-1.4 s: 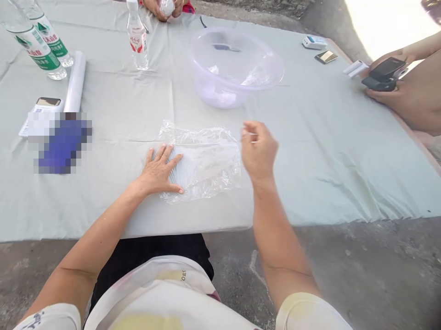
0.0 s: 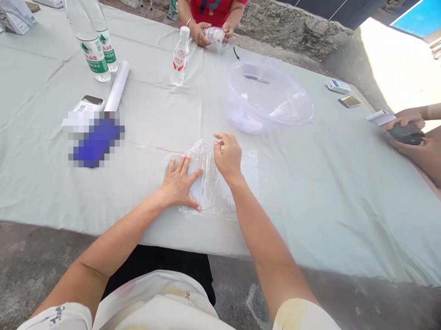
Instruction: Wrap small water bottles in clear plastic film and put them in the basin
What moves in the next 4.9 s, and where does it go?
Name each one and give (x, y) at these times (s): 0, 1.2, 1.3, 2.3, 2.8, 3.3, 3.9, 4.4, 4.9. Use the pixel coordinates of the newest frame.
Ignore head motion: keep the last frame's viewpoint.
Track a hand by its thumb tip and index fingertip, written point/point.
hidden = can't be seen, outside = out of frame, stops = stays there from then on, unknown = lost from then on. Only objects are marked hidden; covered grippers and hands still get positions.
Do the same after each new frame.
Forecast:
small water bottle with red and white label: (180, 59) (180, 59) (180, 59) (185, 78) (208, 165) (195, 175) (194, 177) (196, 180) (215, 179)
sheet of clear plastic film: (215, 181) (215, 181) (216, 181) (226, 184) (226, 184) (226, 184) (226, 184) (226, 184) (210, 199)
left hand: (201, 210)/(200, 170) (199, 210)/(197, 171) (198, 208)/(196, 171) (184, 87)/(179, 84) (204, 164)/(204, 166) (194, 176)/(186, 174) (195, 176)/(183, 174) (203, 177)/(189, 176) (185, 187)/(185, 171)
right hand: (215, 146)/(210, 139) (190, 173)/(196, 142) (186, 181)/(193, 145) (181, 185)/(191, 148) unknown

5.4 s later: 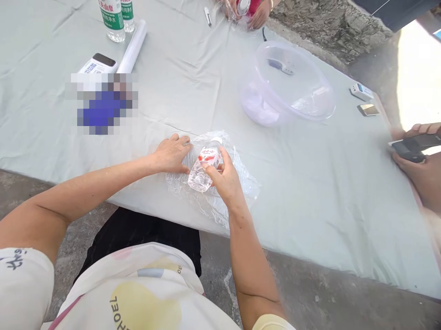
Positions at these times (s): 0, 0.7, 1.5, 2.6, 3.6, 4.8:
small water bottle with red and white label: (206, 166) (198, 158) (200, 156) (197, 158) (196, 160) (225, 179)
sheet of clear plastic film: (215, 182) (210, 185) (213, 184) (220, 183) (215, 188) (230, 181)
left hand: (189, 170)/(192, 151) (175, 161)/(174, 165) (184, 172)/(185, 154) (184, 172)/(184, 155) (169, 169)/(170, 172) (212, 213)/(226, 215)
right hand: (205, 164)/(218, 146) (203, 148)/(214, 140) (236, 159)/(235, 157) (202, 215)/(198, 197) (214, 142)/(208, 142) (206, 227)/(201, 217)

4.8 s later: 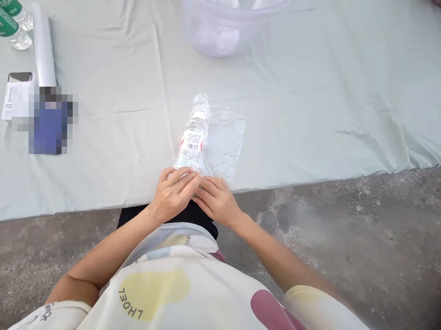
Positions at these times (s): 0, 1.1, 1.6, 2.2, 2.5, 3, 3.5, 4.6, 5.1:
small water bottle with red and white label: (194, 144) (234, 152) (223, 136) (170, 149) (165, 101) (131, 16) hidden outside outside
small water bottle with red and white label: hidden outside outside outside outside outside outside (97, 71) (95, 64)
sheet of clear plastic film: (209, 142) (235, 148) (226, 131) (173, 148) (172, 102) (141, 20) hidden outside outside
left hand: (191, 183)/(204, 180) (256, 230)/(249, 235) (223, 173)/(211, 147) (157, 174)/(153, 146) (122, 102)/(150, 112) (163, 108)/(175, 111) (160, 106)/(175, 112) (166, 111)/(177, 115) (168, 110)/(177, 113)
right hand: (195, 197)/(188, 190) (214, 158)/(219, 142) (218, 141)/(246, 120) (204, 94)/(186, 112) (169, 66)/(171, 64) outside unknown

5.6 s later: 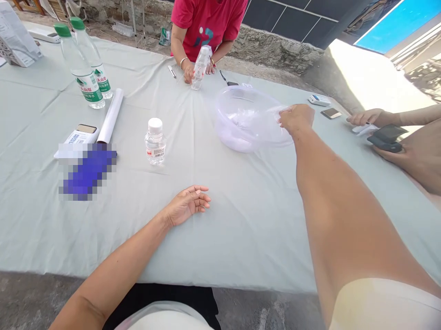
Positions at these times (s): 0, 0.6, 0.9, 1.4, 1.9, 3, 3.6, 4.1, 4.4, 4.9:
small water bottle with red and white label: (156, 143) (156, 143) (156, 143) (156, 143) (156, 143) (156, 143) (156, 143) (156, 143) (156, 143) (202, 175)
sheet of clear plastic film: (271, 119) (191, 183) (209, 191) (231, 206) (227, 214) (214, 233) (209, 221) (189, 221) (181, 222) (181, 222)
left hand: (204, 191)/(207, 191) (189, 182)/(187, 174) (200, 192)/(201, 179) (200, 190)/(194, 175) (180, 180)/(173, 182) (161, 187)/(160, 174) (196, 215)/(195, 200) (197, 224)/(179, 183) (197, 224)/(179, 182) (188, 207)/(176, 177)
right hand: (277, 107)/(276, 115) (194, 203)/(192, 197) (217, 191)/(204, 189) (216, 189)/(214, 195) (230, 182)/(231, 189) (209, 206)/(204, 203) (218, 175)/(212, 174) (210, 159)/(210, 154) (157, 163)/(166, 137) (204, 168)/(181, 181)

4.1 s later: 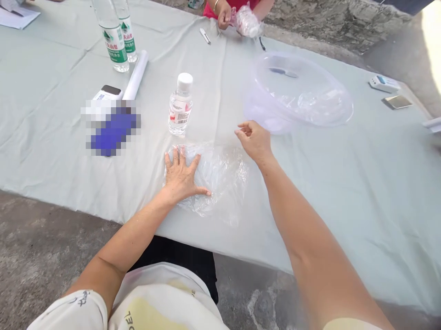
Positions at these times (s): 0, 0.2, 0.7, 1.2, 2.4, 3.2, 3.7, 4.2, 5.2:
small water bottle with red and white label: (181, 106) (181, 106) (228, 139) (195, 178) (185, 166) (193, 166) (197, 165) (201, 163) (229, 175)
sheet of clear plastic film: (210, 180) (202, 180) (202, 180) (202, 180) (213, 170) (215, 176) (222, 180) (224, 178) (234, 184)
left hand: (211, 194)/(197, 154) (211, 194)/(197, 153) (205, 177)/(195, 146) (174, 156)/(182, 133) (170, 176)/(169, 179) (193, 187)/(186, 175) (196, 186)/(190, 174) (203, 189)/(203, 182) (233, 235)/(231, 217)
right hand: (235, 132)/(235, 127) (179, 126)/(190, 101) (235, 127)/(203, 146) (195, 163)/(198, 184) (180, 164)/(192, 148) (235, 140)/(243, 130) (201, 129)/(205, 112) (213, 129)/(211, 130) (230, 162)/(222, 158)

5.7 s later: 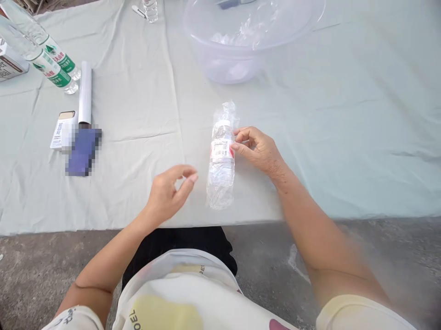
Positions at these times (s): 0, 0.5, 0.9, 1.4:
small water bottle with red and white label: (222, 158) (233, 153) (210, 143) (190, 132)
sheet of clear plastic film: (223, 157) (234, 149) (214, 139) (193, 131)
left hand: (196, 179)/(200, 179) (244, 179)/(227, 158) (203, 162)/(206, 144) (181, 153)/(172, 129)
right hand: (231, 146)/(236, 145) (241, 148)/(246, 140) (282, 96)/(273, 106) (228, 101)/(213, 106)

